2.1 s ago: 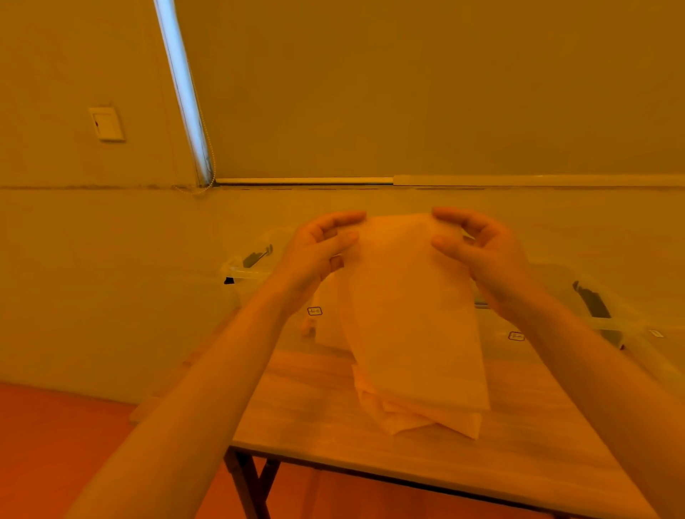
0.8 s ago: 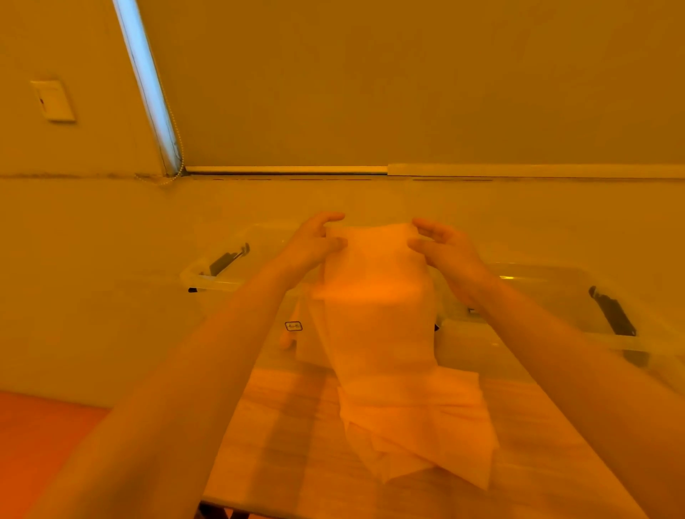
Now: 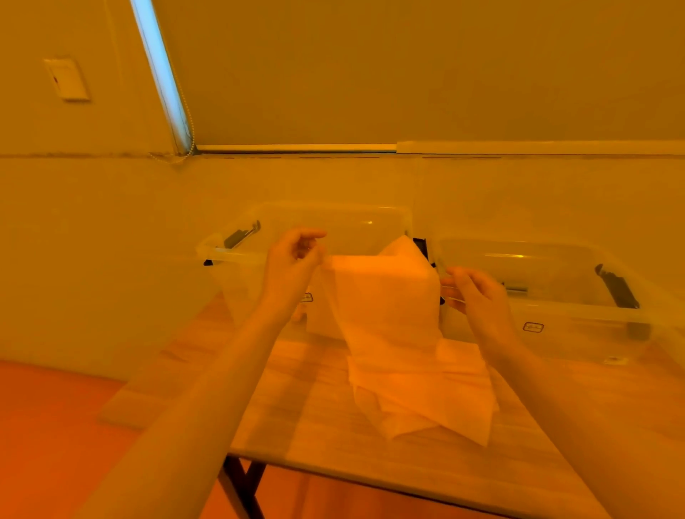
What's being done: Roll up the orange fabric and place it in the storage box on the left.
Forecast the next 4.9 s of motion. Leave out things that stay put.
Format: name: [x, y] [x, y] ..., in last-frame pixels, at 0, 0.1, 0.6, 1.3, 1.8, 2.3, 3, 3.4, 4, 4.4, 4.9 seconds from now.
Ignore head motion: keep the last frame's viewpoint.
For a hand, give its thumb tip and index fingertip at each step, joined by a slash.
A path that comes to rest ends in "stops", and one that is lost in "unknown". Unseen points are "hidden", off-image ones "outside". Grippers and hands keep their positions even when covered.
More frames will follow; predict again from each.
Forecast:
long orange fabric strip: [385, 305] [386, 309] [388, 308] [387, 318] stops
left hand: [321, 244]/[324, 231] [331, 269]/[332, 258] [347, 322]/[353, 304] [359, 377]/[363, 361] [358, 402]/[360, 374] [354, 387]/[358, 383] [347, 381]/[349, 394] [355, 392]/[353, 390] [347, 387]/[340, 388] [340, 390]/[354, 380] [347, 386]/[353, 382]
right hand: [456, 267]/[444, 267] [445, 285]/[439, 282] [427, 320]/[437, 298] [432, 376]/[428, 366] [434, 402]/[432, 372] [440, 386]/[431, 382] [430, 405]/[431, 388] [438, 388]/[433, 387] [436, 393]/[442, 390] [434, 397]/[432, 383] [437, 389]/[432, 384]

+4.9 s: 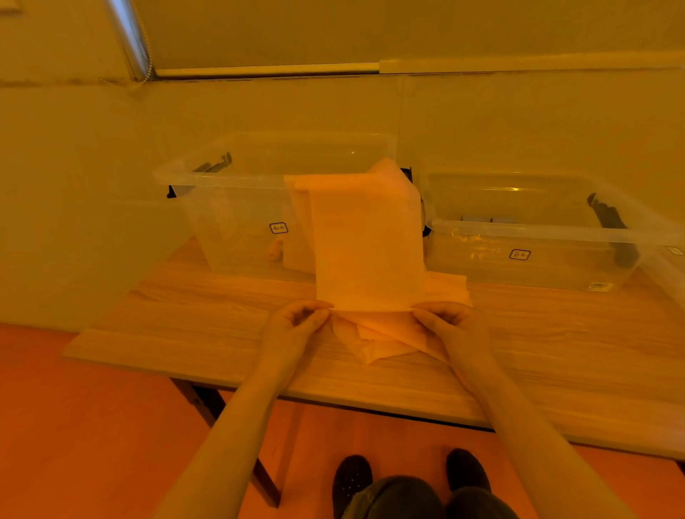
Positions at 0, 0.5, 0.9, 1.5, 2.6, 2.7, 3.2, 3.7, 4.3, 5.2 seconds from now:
long orange fabric strip: [367, 243] [364, 245] [366, 243] [364, 244] [362, 245] [361, 246] [361, 249] [357, 250] [355, 265] [355, 271]
left hand: [325, 311]/[330, 306] [322, 312]/[327, 307] [325, 310]/[329, 304] [321, 311]/[328, 305] [322, 317]/[323, 316] [322, 319]/[320, 315] [319, 321]/[328, 312] [312, 325]/[325, 317] [323, 338]/[331, 339] [323, 355]/[325, 351]
right hand: [417, 310]/[411, 307] [415, 312]/[413, 306] [417, 311]/[412, 306] [411, 317]/[413, 308] [413, 315]/[409, 310] [413, 315]/[406, 311] [407, 321]/[408, 310] [410, 314]/[410, 307] [419, 341]/[414, 340] [415, 360]/[420, 352]

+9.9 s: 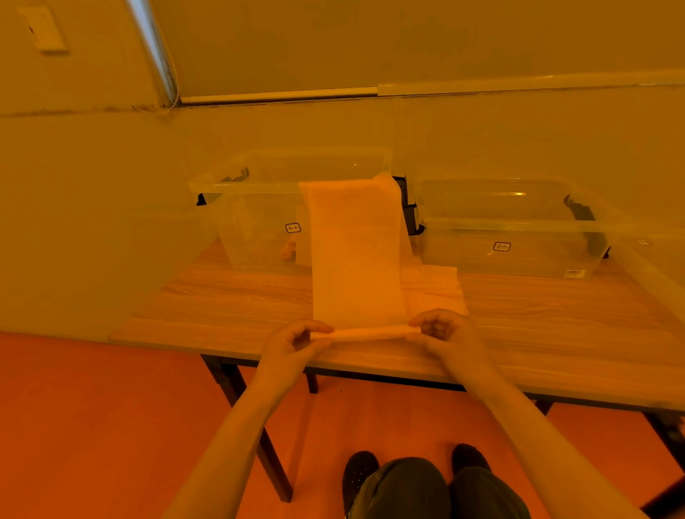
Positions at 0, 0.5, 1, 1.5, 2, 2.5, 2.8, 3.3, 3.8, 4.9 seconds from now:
long orange fabric strip: [356, 260] [356, 262] [356, 260] [356, 259] [356, 258] [356, 248] [356, 240] stops
left hand: [330, 335]/[334, 330] [326, 332]/[332, 334] [328, 335]/[328, 338] [327, 336]/[330, 333] [329, 333]/[327, 329] [327, 305]/[323, 303] [330, 297]/[332, 290] [326, 299]/[328, 292] [323, 297]/[318, 291] [325, 300]/[322, 302]
right hand: [405, 334]/[408, 324] [407, 328]/[409, 326] [406, 331]/[406, 327] [406, 332]/[409, 323] [404, 334]/[407, 321] [406, 304]/[411, 296] [403, 286]/[401, 277] [396, 299]/[396, 287] [397, 295]/[400, 287] [396, 302]/[400, 294]

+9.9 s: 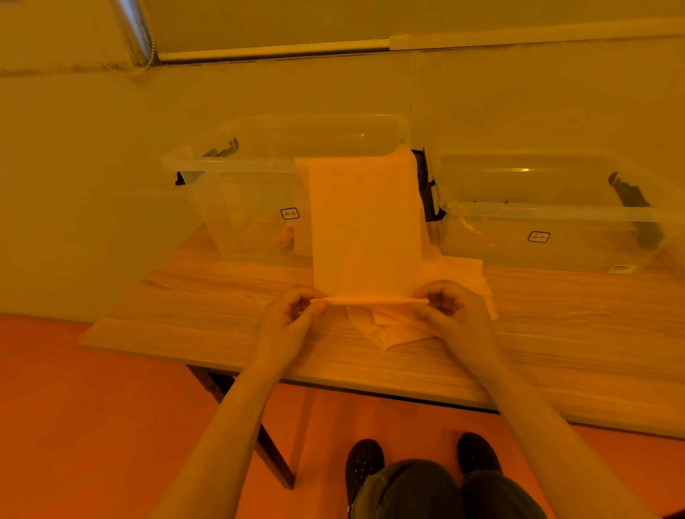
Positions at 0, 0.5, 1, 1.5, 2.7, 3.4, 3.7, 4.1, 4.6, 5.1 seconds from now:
left hand: [323, 298]/[328, 298] [329, 306]/[331, 297] [320, 299]/[326, 296] [330, 303]/[334, 301] [329, 310]/[328, 295] [328, 309]/[325, 294] [326, 300]/[329, 300] [326, 303]/[328, 298] [324, 299]/[329, 298] [327, 304]/[330, 298]

